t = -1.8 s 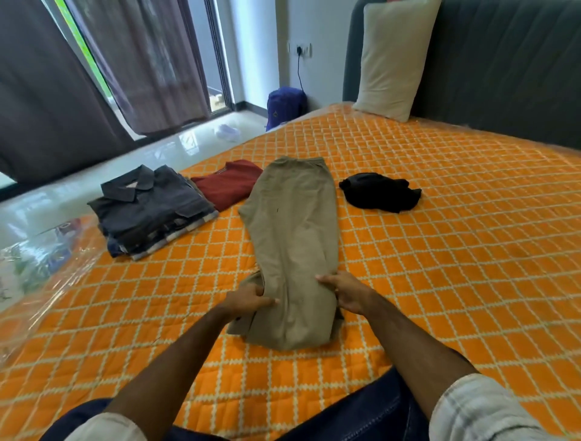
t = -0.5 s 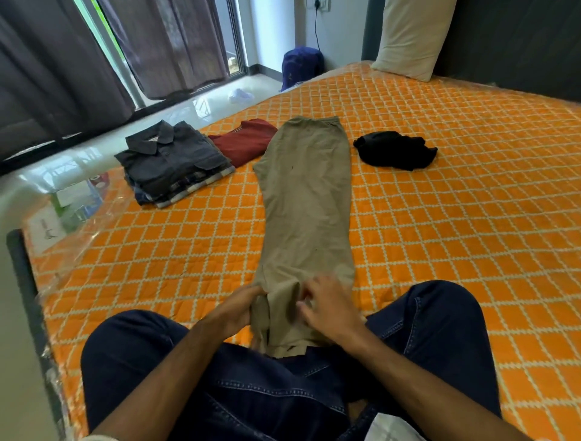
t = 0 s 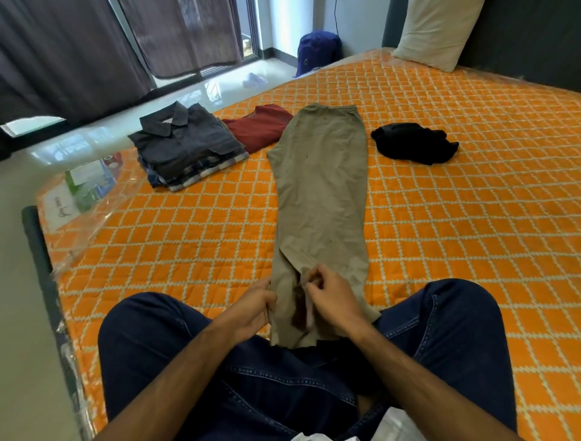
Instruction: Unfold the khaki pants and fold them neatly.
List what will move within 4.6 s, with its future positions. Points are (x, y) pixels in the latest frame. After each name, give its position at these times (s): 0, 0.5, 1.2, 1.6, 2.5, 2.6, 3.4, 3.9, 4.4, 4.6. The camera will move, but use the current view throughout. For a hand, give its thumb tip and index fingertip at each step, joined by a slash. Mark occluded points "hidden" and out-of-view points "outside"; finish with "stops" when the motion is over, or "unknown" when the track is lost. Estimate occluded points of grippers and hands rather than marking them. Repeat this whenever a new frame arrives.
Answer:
khaki pants: (321, 218) (316, 217) (320, 218) (321, 215) (322, 224) (323, 222) (320, 173) (319, 178) (320, 171) (321, 173)
left hand: (278, 311)/(298, 280) (267, 278)/(286, 288) (287, 294)/(284, 286) (279, 282)/(277, 271) (261, 324)/(284, 308) (260, 325)/(283, 306) (302, 259)/(308, 231) (289, 246)/(305, 230) (296, 229)/(307, 213) (298, 237)/(310, 224)
right hand: (310, 283)/(305, 281) (269, 319)/(260, 296) (323, 290)/(324, 297) (345, 275)/(340, 264) (392, 337)/(366, 308) (396, 337)/(361, 306) (335, 255)/(336, 229) (363, 264)/(354, 258) (365, 262)/(363, 266) (349, 260)/(352, 241)

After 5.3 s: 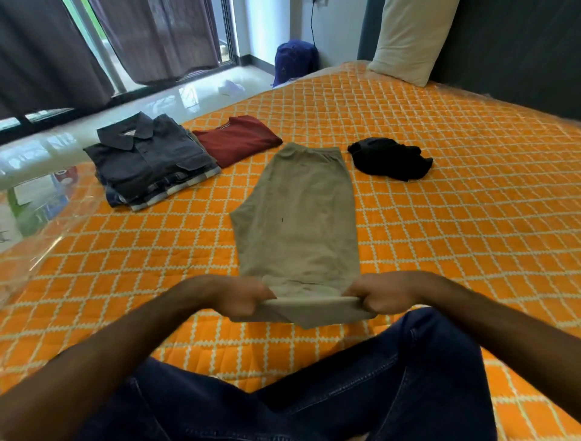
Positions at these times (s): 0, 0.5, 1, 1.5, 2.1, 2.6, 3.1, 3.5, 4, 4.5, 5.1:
khaki pants: (300, 236) (303, 218) (298, 221) (301, 242) (303, 246) (304, 252) (297, 250) (312, 247) (234, 224) outside (56, 208)
left hand: (247, 300)/(261, 305) (279, 236)/(283, 204) (265, 275)/(275, 261) (251, 206)/(263, 201) (291, 235)/(288, 214) (301, 221)/(295, 201) (284, 226)/(263, 204) (276, 260)/(272, 260) (187, 210)/(192, 213) outside (60, 236)/(41, 219)
right hand: (373, 301)/(361, 309) (333, 227)/(335, 204) (341, 265)/(335, 255) (352, 225)/(345, 221) (340, 217)/(355, 214) (359, 202)/(359, 210) (321, 216)/(335, 204) (300, 306)/(297, 264) (263, 227)/(252, 211) (18, 128)/outside (101, 221)/(85, 207)

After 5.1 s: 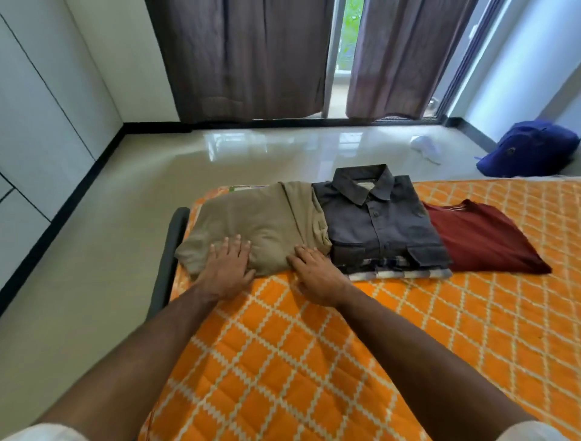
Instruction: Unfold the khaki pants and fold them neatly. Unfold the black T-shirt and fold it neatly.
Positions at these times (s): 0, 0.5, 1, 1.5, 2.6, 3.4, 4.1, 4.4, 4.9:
khaki pants: (256, 227) (298, 248) stops
left hand: (254, 270)/(247, 240) (451, 379)/(474, 362) outside outside unknown
right hand: (298, 277)/(290, 250) outside outside outside unknown

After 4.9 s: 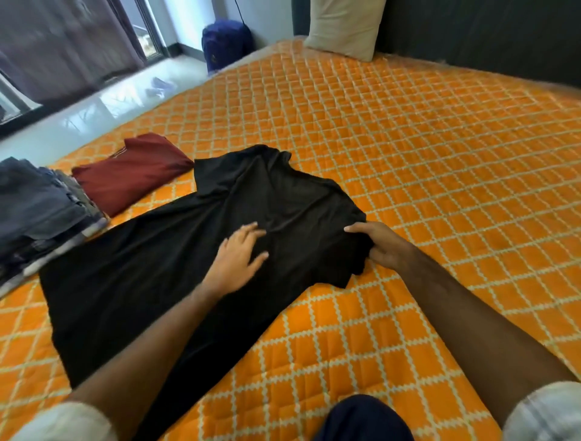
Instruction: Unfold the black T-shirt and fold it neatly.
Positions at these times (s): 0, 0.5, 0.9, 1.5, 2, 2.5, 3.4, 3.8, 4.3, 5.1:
black printed T-shirt: (213, 255) (219, 273) (224, 277) (213, 297) (193, 265) (194, 264) (202, 272) (231, 332) (248, 340) (244, 325)
left hand: (268, 261)/(263, 237) (200, 381)/(203, 348) (150, 425)/(157, 421) (132, 422)/(125, 423) (93, 345)/(83, 324) (100, 410)/(123, 380) (177, 366)/(182, 324) outside (230, 336)/(239, 307) (241, 282)/(232, 256)
right hand: (344, 235)/(343, 232) (357, 268)/(366, 269) (390, 256)/(391, 258) (365, 215)/(363, 213) (291, 196)/(302, 176) (276, 263)/(266, 249) (328, 227)/(335, 211) (380, 274)/(388, 264) (309, 245)/(304, 227) (298, 189)/(306, 175)

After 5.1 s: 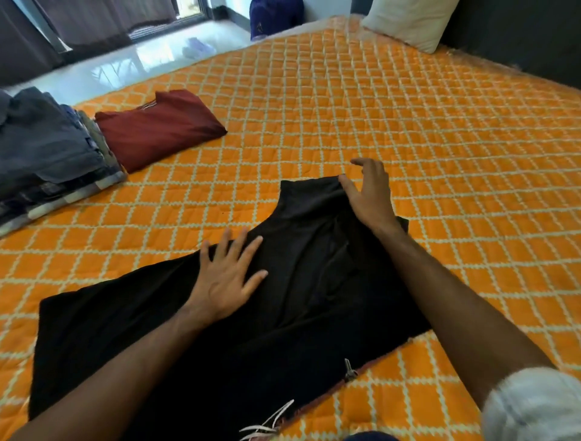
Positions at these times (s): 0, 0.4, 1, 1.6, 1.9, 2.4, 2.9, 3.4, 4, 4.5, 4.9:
black printed T-shirt: (254, 318) (249, 311) (244, 326) (239, 325) (241, 327) (228, 368) (247, 373) (245, 379) (267, 345) (259, 348) (270, 343)
left hand: (259, 270)/(252, 239) (194, 253)/(174, 258) (61, 286)/(52, 291) (121, 295)/(111, 287) (122, 293)/(110, 287) (81, 341)/(64, 335) (92, 404)/(116, 366) (145, 387)/(142, 376) (340, 322)/(345, 270) (342, 325)/(358, 294) (236, 377)/(263, 336)
right hand: (341, 178)/(352, 163) (372, 232)/(387, 217) (286, 215)/(284, 195) (275, 182)/(299, 189) (295, 169)/(296, 177) (389, 212)/(392, 201) (377, 292)/(393, 272) (389, 290)/(387, 284) (402, 247)/(411, 252) (434, 282)/(440, 277) (375, 298)/(380, 276)

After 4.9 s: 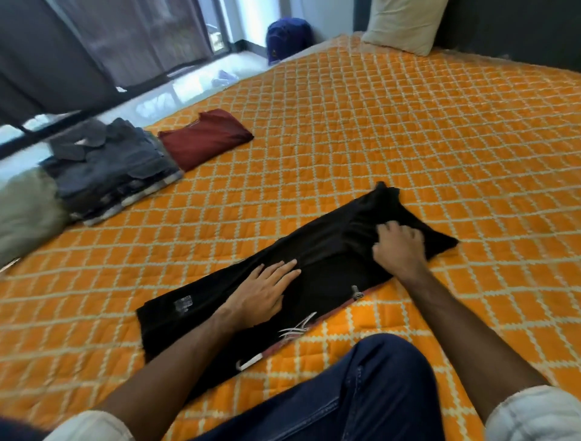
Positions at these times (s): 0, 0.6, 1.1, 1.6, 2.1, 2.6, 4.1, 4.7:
black printed T-shirt: (295, 277) (285, 289) (268, 290) (261, 295) (265, 294) (323, 271) (226, 293) (260, 275)
left hand: (272, 298)/(290, 270) (161, 317)/(161, 314) (146, 288)/(142, 293) (155, 300)/(150, 308) (147, 282)/(146, 290) (282, 220)/(284, 226) (213, 234)/(209, 230) (227, 271)/(223, 274)
right hand: (374, 244)/(378, 229) (230, 293)/(221, 294) (216, 281)/(213, 276) (118, 367)/(161, 316) (139, 334)/(149, 309) (310, 261)/(294, 242) (218, 232)/(201, 252) (294, 256)/(294, 236)

